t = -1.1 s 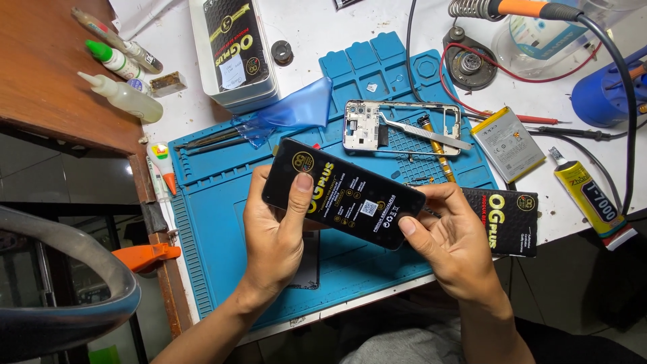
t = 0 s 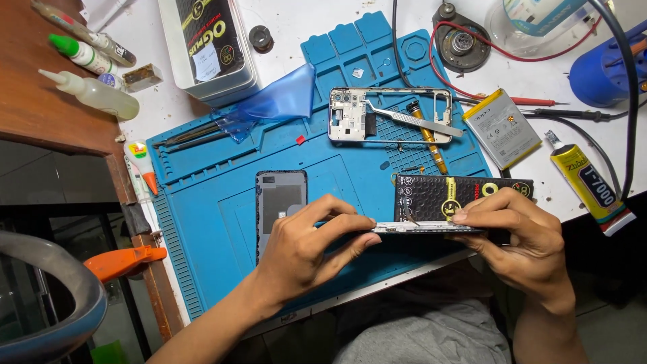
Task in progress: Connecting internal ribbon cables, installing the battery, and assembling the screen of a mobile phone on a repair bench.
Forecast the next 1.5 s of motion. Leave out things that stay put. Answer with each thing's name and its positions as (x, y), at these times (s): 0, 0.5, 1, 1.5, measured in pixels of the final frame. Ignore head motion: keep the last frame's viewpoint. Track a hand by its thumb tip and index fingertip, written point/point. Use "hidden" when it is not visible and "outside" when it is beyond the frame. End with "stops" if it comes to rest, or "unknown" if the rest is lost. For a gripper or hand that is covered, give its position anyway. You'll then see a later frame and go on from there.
black phone screen assembly: (417, 229) (406, 231) stops
left hand: (374, 240)/(372, 223) (378, 242)/(374, 229) (381, 244)/(375, 232) (405, 246)/(375, 236)
right hand: (459, 234)/(461, 221) (435, 239)/(440, 227) (418, 244)/(422, 230) (426, 246)/(420, 234)

